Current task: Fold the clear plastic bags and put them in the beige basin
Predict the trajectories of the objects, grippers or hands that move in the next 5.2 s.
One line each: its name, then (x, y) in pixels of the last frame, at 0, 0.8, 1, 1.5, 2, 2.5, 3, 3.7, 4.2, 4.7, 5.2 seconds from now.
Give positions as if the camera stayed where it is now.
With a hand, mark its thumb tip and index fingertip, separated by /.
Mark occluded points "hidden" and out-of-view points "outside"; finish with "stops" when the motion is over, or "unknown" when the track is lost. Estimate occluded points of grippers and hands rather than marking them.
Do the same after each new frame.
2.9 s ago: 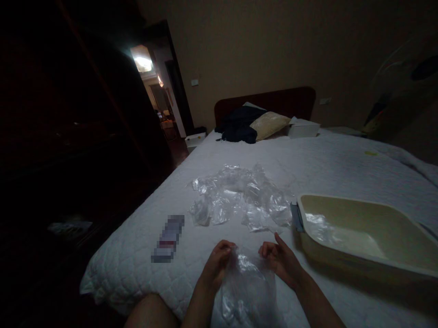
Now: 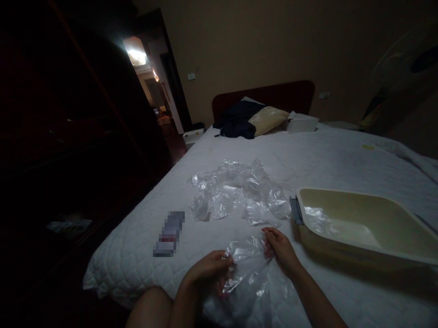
clear plastic bag: (255, 278) (251, 281) (249, 280) (248, 276) (247, 275) (247, 276) (249, 278) (249, 277) (251, 277) (248, 278) (244, 278)
left hand: (234, 260)/(236, 266) (220, 249)/(213, 257) (224, 232)/(223, 239) (231, 231)/(228, 236) (230, 230)/(228, 238) (228, 228)/(228, 239) (230, 229)/(228, 239) (229, 229)/(227, 239) (228, 232)/(227, 243) (217, 235)/(214, 243) (213, 241)/(215, 249)
right hand: (265, 231)/(263, 231) (268, 232)/(264, 229) (263, 236)/(265, 231) (262, 247)/(264, 234) (262, 246)/(261, 240) (258, 244)/(259, 241) (263, 235)/(262, 240) (264, 235)/(265, 237) (264, 231)/(266, 236) (268, 232)/(268, 235) (260, 239)/(261, 245)

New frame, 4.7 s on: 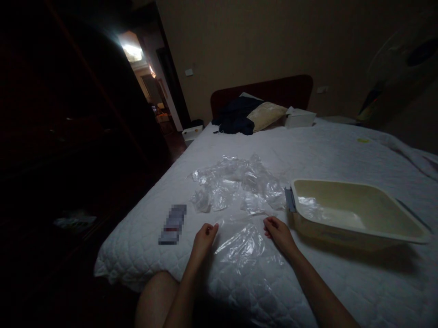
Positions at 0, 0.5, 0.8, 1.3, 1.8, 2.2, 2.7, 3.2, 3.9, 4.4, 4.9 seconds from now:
right hand: (265, 220)/(265, 223) (257, 227)/(258, 232) (258, 233)/(258, 234) (262, 232)/(261, 231) (267, 231)/(267, 232) (286, 253)/(289, 259) (285, 254)/(289, 263) (270, 240)/(264, 245) (274, 236)/(267, 237) (275, 235)/(272, 236) (207, 300)/(208, 301)

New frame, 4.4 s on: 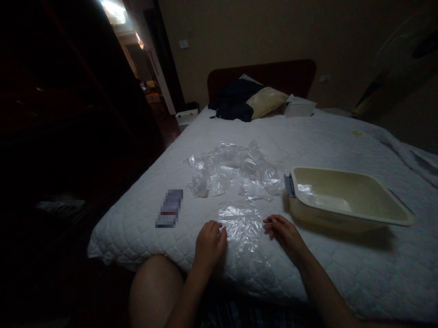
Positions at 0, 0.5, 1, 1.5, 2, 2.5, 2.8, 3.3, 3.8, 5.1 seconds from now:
left hand: (223, 230)/(224, 230) (199, 234)/(197, 247) (200, 233)/(198, 245) (207, 237)/(215, 229) (213, 239)/(220, 232) (216, 238)/(221, 237) (221, 237)/(224, 236) (220, 234)/(219, 237) (221, 232)/(221, 233) (223, 204)/(222, 206)
right hand: (273, 219)/(269, 220) (205, 277)/(207, 277) (209, 265)/(208, 263) (218, 242)/(215, 243) (225, 236)/(225, 229) (230, 229)/(230, 226) (232, 229)/(233, 225) (231, 230)/(233, 226) (239, 228)/(235, 222) (260, 207)/(261, 205)

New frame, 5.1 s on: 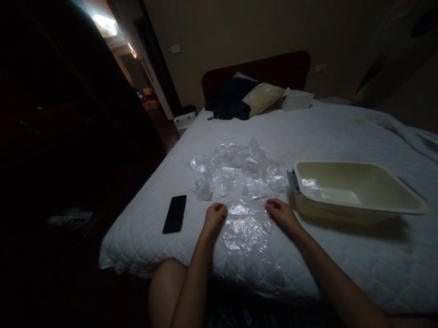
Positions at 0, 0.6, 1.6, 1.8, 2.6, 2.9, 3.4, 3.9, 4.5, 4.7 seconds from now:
left hand: (228, 206)/(227, 208) (229, 210)/(227, 203) (230, 211)/(228, 207) (229, 210)/(227, 208) (228, 216)/(228, 212) (230, 215)/(228, 209) (231, 214)/(230, 214) (230, 218)/(231, 216) (229, 216)/(230, 213) (228, 213)/(229, 213)
right hand: (265, 206)/(266, 204) (267, 207)/(267, 207) (265, 208)/(266, 207) (265, 207)/(267, 205) (271, 212)/(270, 209) (267, 213)/(268, 208) (264, 214)/(266, 213) (267, 217)/(267, 216) (270, 218)/(268, 218) (271, 217)/(268, 218)

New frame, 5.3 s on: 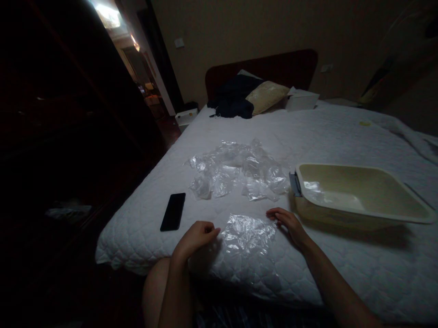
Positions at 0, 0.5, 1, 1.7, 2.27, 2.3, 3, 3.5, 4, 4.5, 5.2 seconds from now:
left hand: (220, 230)/(213, 241) (212, 250)/(211, 251) (224, 235)/(223, 238) (225, 241)/(228, 238) (228, 239)/(231, 233) (228, 239)/(231, 231) (227, 229)/(228, 225) (236, 223)/(234, 216) (232, 207)/(229, 206) (228, 228)/(232, 226) (223, 250)/(227, 246)
right hand: (276, 214)/(269, 213) (277, 213)/(271, 212) (276, 213)/(271, 213) (260, 230)/(256, 226) (237, 243)/(233, 235) (238, 242)/(234, 235) (258, 230)/(256, 228) (271, 225)/(271, 225) (264, 202)/(264, 204) (271, 224)/(266, 223) (277, 249)/(268, 245)

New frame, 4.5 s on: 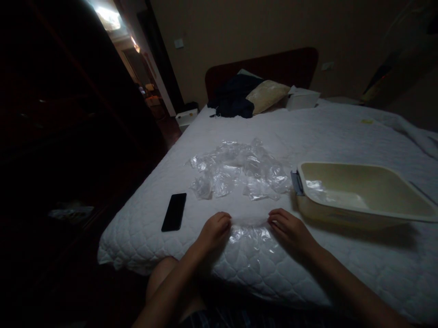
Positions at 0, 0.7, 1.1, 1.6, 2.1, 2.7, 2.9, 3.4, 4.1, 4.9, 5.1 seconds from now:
clear plastic bag: (250, 241) (251, 245) (247, 244) (249, 241) (247, 239) (246, 226) (247, 224) (248, 222) (248, 229) stops
left hand: (229, 227)/(234, 226) (224, 250)/(229, 246) (233, 245)/(236, 243) (227, 236)/(230, 238) (222, 230)/(222, 224) (230, 221)/(228, 210) (230, 218)/(228, 214) (230, 218)/(229, 211) (223, 228)/(231, 227) (245, 255)/(245, 229) (244, 256)/(243, 229)
right hand: (273, 224)/(268, 223) (280, 249)/(271, 245) (247, 229)/(242, 227) (265, 215)/(264, 215) (264, 222)/(263, 215) (263, 209)/(265, 209) (265, 213)/(266, 202) (267, 213)/(267, 211) (281, 230)/(273, 231) (255, 247)/(247, 226) (249, 253)/(244, 227)

